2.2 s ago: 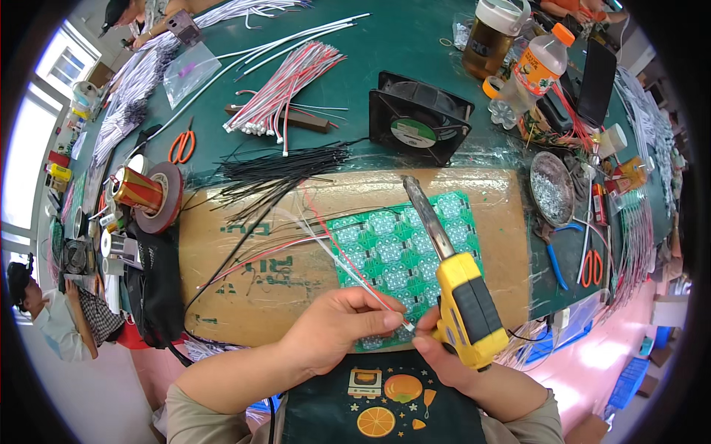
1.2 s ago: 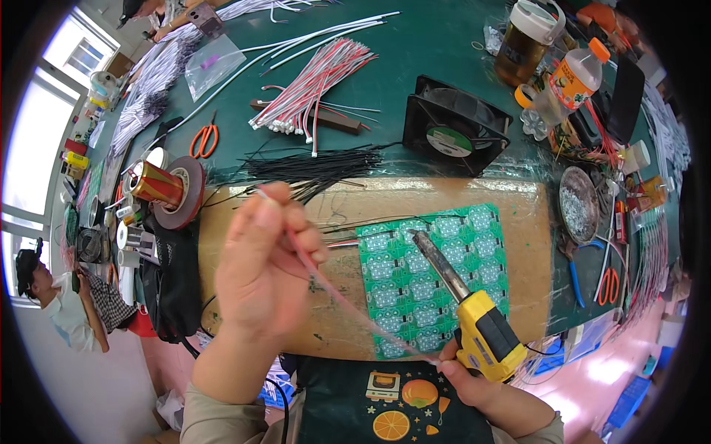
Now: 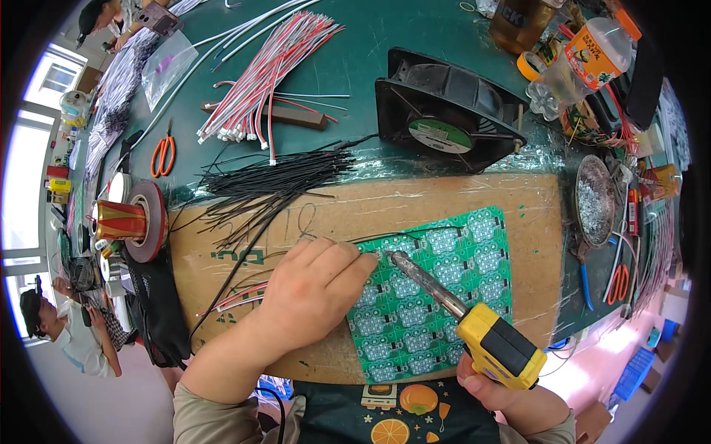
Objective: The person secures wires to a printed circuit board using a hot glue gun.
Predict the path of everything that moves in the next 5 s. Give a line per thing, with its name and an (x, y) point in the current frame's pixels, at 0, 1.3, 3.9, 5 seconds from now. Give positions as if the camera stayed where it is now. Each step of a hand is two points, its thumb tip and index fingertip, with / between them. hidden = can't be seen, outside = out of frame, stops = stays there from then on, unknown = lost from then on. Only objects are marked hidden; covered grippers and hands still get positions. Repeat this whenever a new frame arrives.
right hand: (455, 385)/(463, 373) (459, 376)/(463, 332) (465, 380)/(468, 337) (463, 378)/(466, 340)

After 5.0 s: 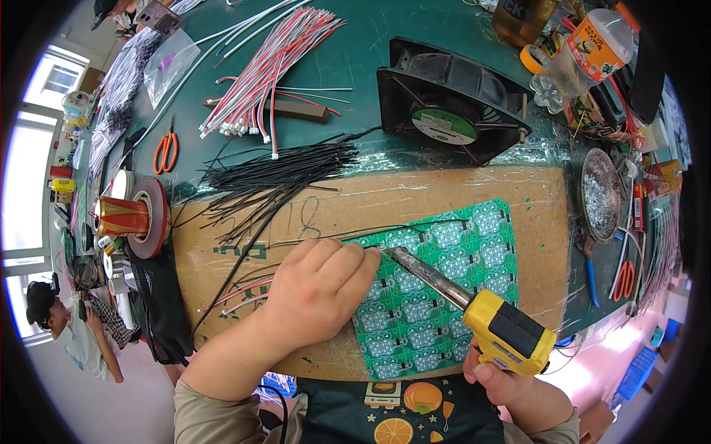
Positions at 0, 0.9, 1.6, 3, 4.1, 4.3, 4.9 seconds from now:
yellow soldering gun: (493, 317) (516, 318) (637, 303) (494, 314) (528, 321) (526, 324) (512, 325)
red and white wire pair: (253, 284) (258, 280) (284, 274) stops
red and white wire pair: (272, 110) (272, 110) (272, 110) (402, 262) (268, 272) (246, 302) (281, 286)
left hand: (354, 273)/(373, 258) (360, 274)/(380, 258) (308, 213)/(298, 192) (448, 350)/(461, 343) (272, 308)/(259, 244) (397, 268)/(431, 246) (396, 262)/(420, 242)
right hand: (468, 375)/(471, 337) (483, 375)/(484, 327) (607, 329)/(618, 293) (447, 364)/(464, 323) (486, 376)/(490, 360) (491, 376)/(499, 353) (480, 378)/(487, 367)

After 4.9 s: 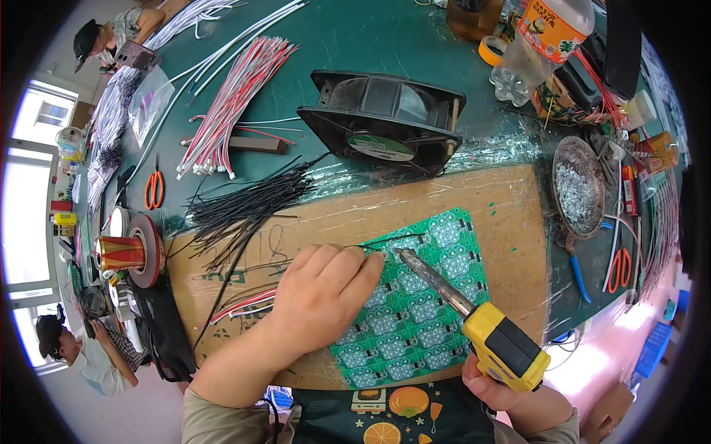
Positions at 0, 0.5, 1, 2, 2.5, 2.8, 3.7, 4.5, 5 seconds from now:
right hand: (460, 384)/(468, 373) (462, 378)/(467, 367) (465, 374)/(465, 357) (470, 376)/(469, 368) (465, 375)/(466, 363) (464, 375)/(464, 362) (463, 381)/(469, 355) (464, 375)/(466, 357) (467, 378)/(469, 351)

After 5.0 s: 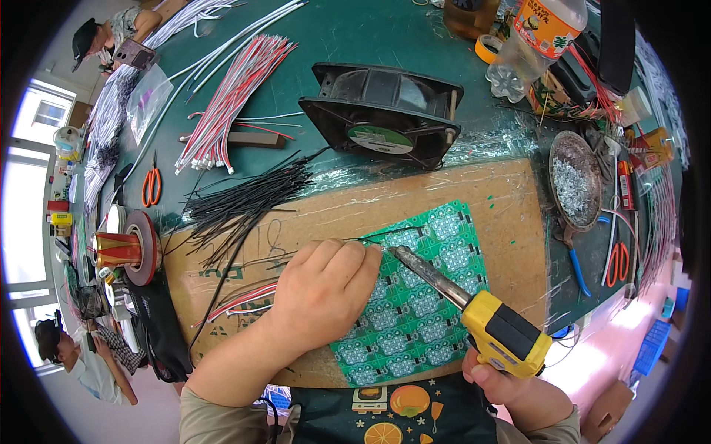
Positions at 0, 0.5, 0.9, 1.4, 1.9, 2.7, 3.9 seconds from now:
yellow soldering gun: (491, 320) (487, 319) (501, 318) (617, 265) (578, 299) (569, 297) (524, 303)
red and white wire pair: (258, 299) (260, 297) (263, 297) (257, 309) (291, 298) stops
red and white wire pair: hidden hidden hidden hidden hidden (213, 148) (396, 281)
right hand: (469, 373)/(470, 345) (466, 371)/(470, 328) (473, 374)/(477, 328) (588, 304)/(603, 271) (548, 341)/(554, 288) (536, 340)/(546, 286) (464, 357)/(488, 310)

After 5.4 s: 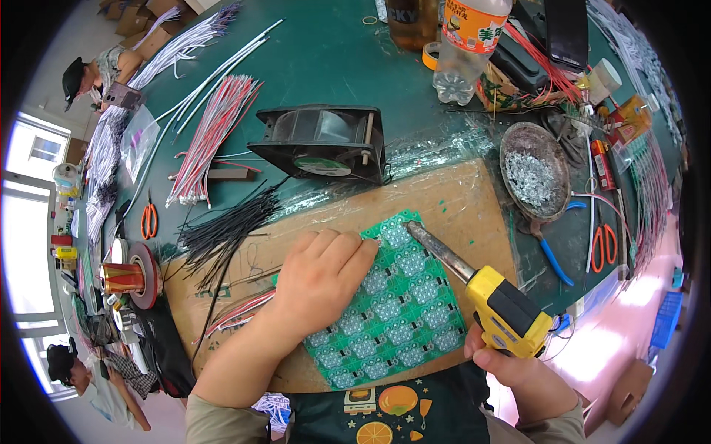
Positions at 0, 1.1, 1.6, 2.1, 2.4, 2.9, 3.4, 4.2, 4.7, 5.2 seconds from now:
right hand: (470, 359)/(474, 335) (472, 352)/(469, 328) (477, 350)/(471, 326) (478, 353)/(470, 332) (471, 358)/(472, 314) (469, 353)/(467, 322) (469, 352)/(467, 316) (479, 353)/(473, 330) (472, 353)/(469, 329) (471, 356)/(471, 319)

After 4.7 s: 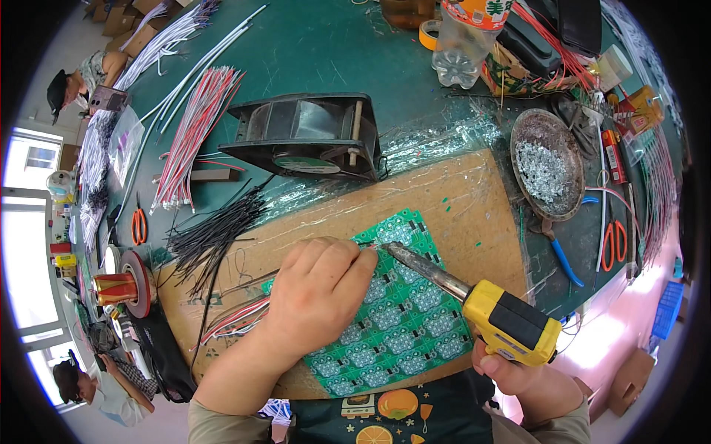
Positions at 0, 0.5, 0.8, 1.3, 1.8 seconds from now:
yellow soldering gun: (494, 310) (494, 309) (493, 309) (496, 307) (509, 297)
red and white wire pair: (247, 326) (247, 326) (249, 326) (249, 325) (232, 334)
right hand: (477, 362)/(475, 335) (475, 364)/(476, 324) (475, 365)/(477, 320) (475, 368)/(479, 316) (483, 362)/(483, 314)

